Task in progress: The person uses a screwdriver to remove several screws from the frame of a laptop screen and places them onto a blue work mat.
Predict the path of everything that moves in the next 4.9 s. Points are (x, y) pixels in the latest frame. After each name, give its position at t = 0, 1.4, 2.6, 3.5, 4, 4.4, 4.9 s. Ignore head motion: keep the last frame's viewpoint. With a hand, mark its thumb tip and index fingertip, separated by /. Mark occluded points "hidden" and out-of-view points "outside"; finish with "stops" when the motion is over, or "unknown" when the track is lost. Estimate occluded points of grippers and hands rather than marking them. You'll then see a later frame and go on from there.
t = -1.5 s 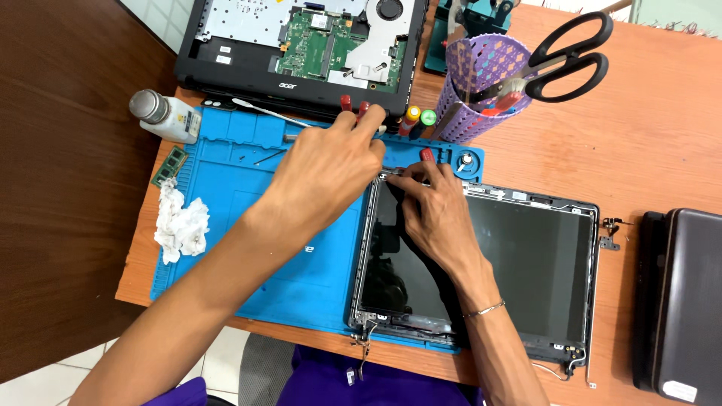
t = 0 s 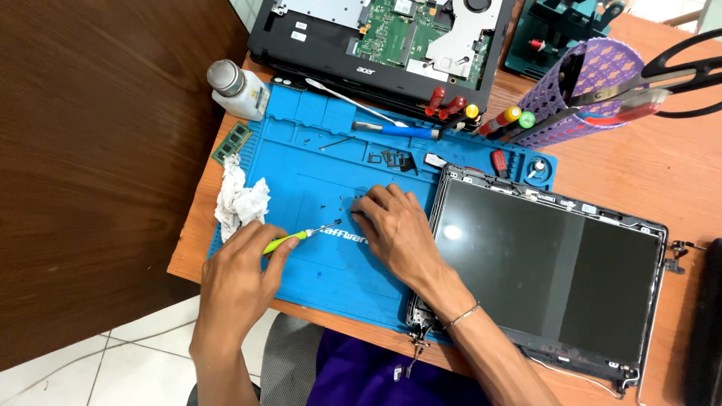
lime-green precision screwdriver: (289, 239) (266, 254) (377, 243) (450, 162) (451, 153) (457, 157) (466, 163)
left hand: (292, 241)/(283, 241) (267, 256)/(259, 255) (375, 246)/(365, 240) (453, 169)/(434, 165) (458, 166)/(441, 163) (440, 163)/(442, 162) (470, 163)/(448, 159)
right hand: (358, 219)/(357, 213) (350, 231)/(345, 222) (431, 230)/(440, 225) (460, 205)/(465, 176) (472, 203)/(465, 177) (472, 204)/(464, 176) (468, 192)/(470, 174)

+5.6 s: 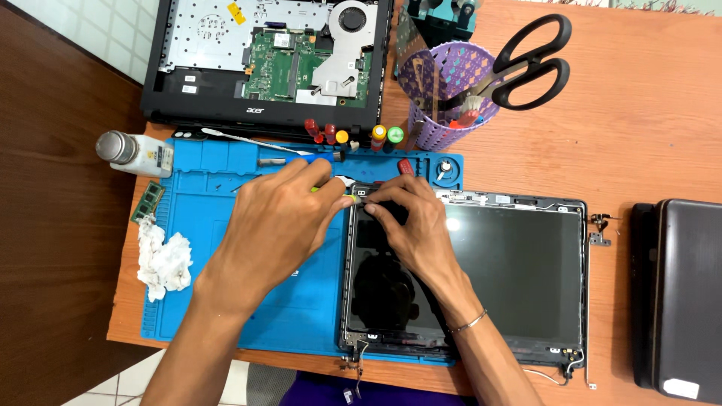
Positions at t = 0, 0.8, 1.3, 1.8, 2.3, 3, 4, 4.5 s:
left hand: (347, 205)/(329, 201) (335, 206)/(323, 199) (340, 188)/(323, 187) (346, 183)/(332, 181) (333, 184)/(333, 184) (337, 187)/(340, 182) (338, 191)/(337, 182) (367, 195)/(337, 178)
right hand: (370, 208)/(371, 199) (367, 212)/(368, 202) (369, 212)/(372, 193) (382, 212)/(369, 193) (383, 214)/(367, 194) (385, 213)/(367, 192) (386, 215)/(370, 195) (390, 217)/(370, 197)

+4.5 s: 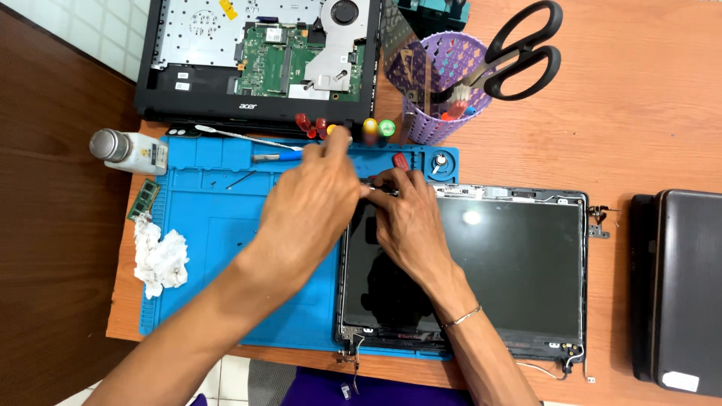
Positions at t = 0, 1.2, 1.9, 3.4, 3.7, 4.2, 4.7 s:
left hand: (360, 191)/(330, 174) (349, 189)/(347, 179) (337, 180)/(329, 173) (314, 179)/(317, 176) (336, 187)/(337, 182) (346, 186)/(343, 187) (335, 183)/(332, 177)

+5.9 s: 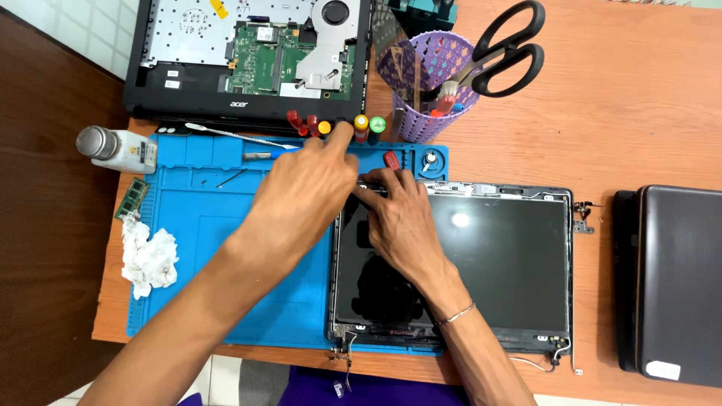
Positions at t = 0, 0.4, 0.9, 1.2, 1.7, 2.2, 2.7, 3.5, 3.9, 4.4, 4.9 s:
lime-green precision screwdriver: hidden hidden hidden hidden (248, 216) (225, 236) (221, 242) (297, 208) (289, 214) (228, 239) (263, 228)
left hand: (327, 181)/(327, 175) (332, 184)/(332, 175) (312, 182)/(314, 177) (310, 193)/(287, 190) (248, 223)/(226, 223) (218, 240)/(204, 247) (213, 247)/(205, 253) (293, 216)/(286, 217) (280, 221)/(273, 224) (220, 248)/(216, 245) (254, 237)/(246, 236)
right hand: (376, 215)/(353, 187) (377, 215)/(356, 189) (382, 213)/(356, 188) (348, 208)/(345, 184) (342, 192)/(344, 186) (345, 189)/(351, 184) (348, 186)/(350, 184) (360, 195)/(359, 181) (338, 206)/(339, 187) (297, 236)/(296, 226) (342, 231)/(345, 210)

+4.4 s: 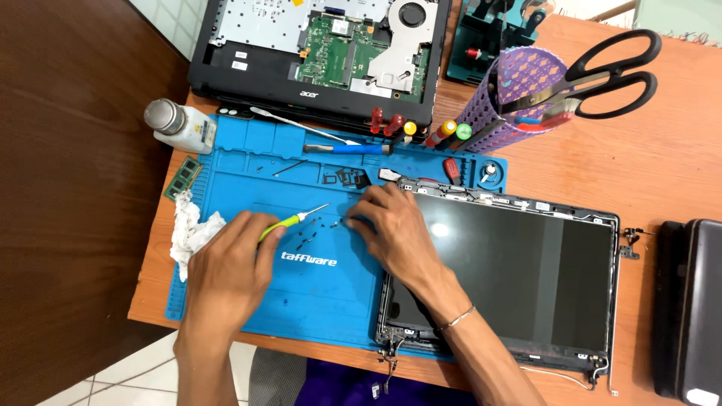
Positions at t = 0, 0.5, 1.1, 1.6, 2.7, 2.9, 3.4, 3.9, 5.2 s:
lime-green precision screwdriver: (287, 223) (325, 216) (435, 187) (423, 184) (417, 192) (422, 196) (405, 199) (386, 176) hidden
left hand: (279, 231)/(272, 228) (317, 223)/(306, 222) (433, 192)/(425, 188) (420, 189)/(412, 184) (410, 197)/(404, 189) (411, 199)/(406, 191) (394, 209)/(392, 193) (384, 181)/(370, 183) (383, 182)/(387, 172)
right hand: (350, 227)/(350, 217) (402, 227)/(408, 206) (511, 172)/(516, 156) (496, 166)/(496, 158) (494, 179)/(500, 174) (470, 194)/(475, 188) (446, 197)/(450, 191) (429, 198)/(433, 178) (418, 204)/(411, 188)

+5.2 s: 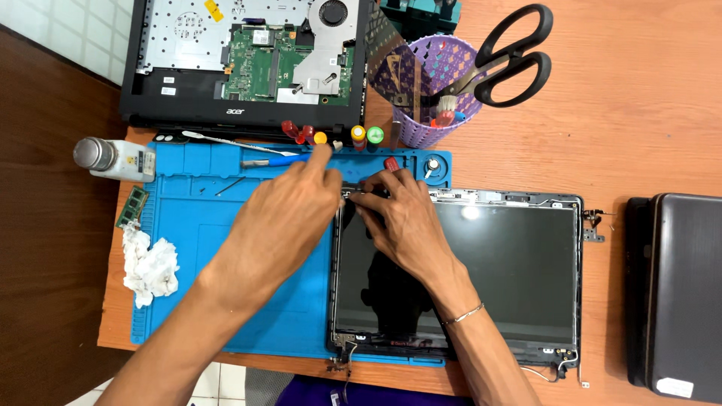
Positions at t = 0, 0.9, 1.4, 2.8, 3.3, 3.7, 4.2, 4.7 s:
left hand: (311, 200)/(313, 190) (315, 194)/(311, 197) (322, 185)/(319, 186) (321, 190)/(323, 179) (328, 196)/(327, 185) (341, 196)/(340, 185) (338, 195)/(333, 189) (338, 193)/(335, 182)

